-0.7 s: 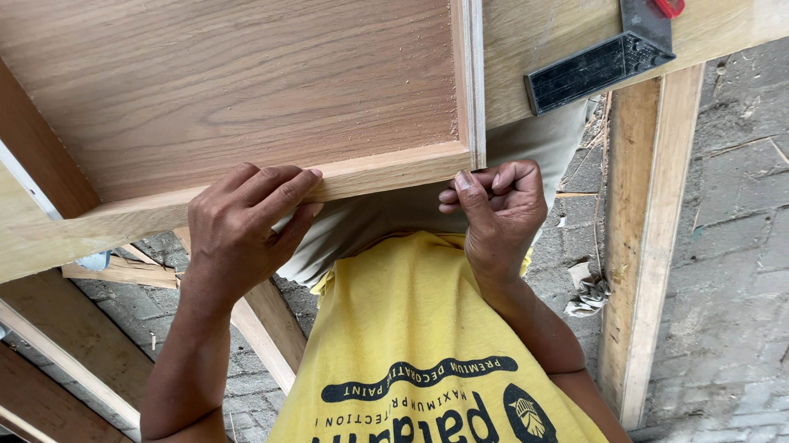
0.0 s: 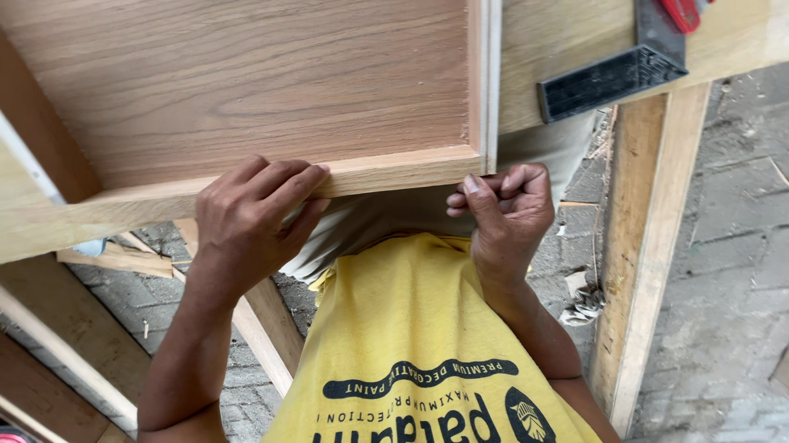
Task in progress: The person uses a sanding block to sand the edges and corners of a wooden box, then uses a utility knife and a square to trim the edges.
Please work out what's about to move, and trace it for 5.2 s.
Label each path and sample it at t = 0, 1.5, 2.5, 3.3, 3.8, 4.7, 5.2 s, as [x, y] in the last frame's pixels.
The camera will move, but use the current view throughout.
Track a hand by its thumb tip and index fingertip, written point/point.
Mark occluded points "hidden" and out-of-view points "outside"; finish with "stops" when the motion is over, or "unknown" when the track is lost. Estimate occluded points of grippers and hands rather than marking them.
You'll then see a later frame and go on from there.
thin wood veneer strip: [259, 190] [211, 198] [224, 192] [222, 203] [211, 200] [266, 168] [229, 195]
left hand: [322, 192]/[325, 181] [321, 188]/[314, 180] [328, 184]/[312, 180] [193, 208]/[183, 197] [185, 212]/[164, 200] [88, 244]/[73, 239] [118, 202]/[130, 216]
right hand: [473, 175]/[507, 188] [461, 184]/[473, 170] [430, 208]/[449, 168] [462, 190]/[467, 160] [458, 184]/[464, 155] [464, 186]/[460, 161] [454, 189]/[464, 157]

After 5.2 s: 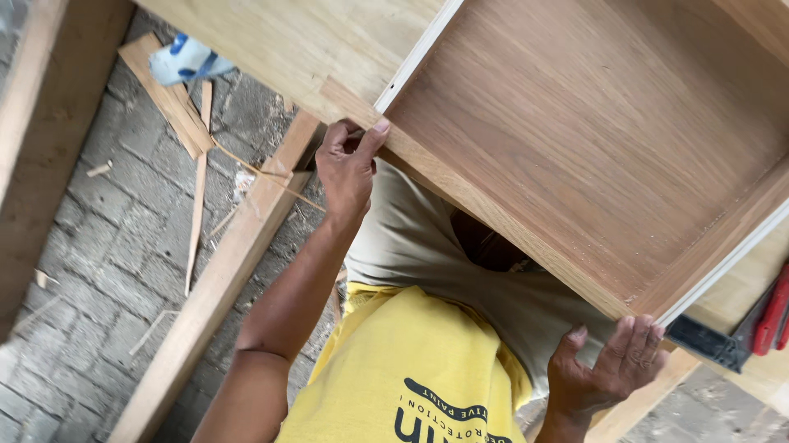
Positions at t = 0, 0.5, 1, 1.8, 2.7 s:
thin wood veneer strip: [469, 197] [463, 208] [486, 207] [480, 202] [441, 178]
left hand: [382, 123]/[371, 136] [373, 133]/[363, 144] [473, 238]/[457, 216] [583, 300]/[627, 276] [468, 242]/[416, 195]
right hand: [587, 327]/[631, 318] [427, 230]/[460, 192] [667, 378]/[681, 369] [660, 328]/[668, 327] [725, 234]/[733, 239]

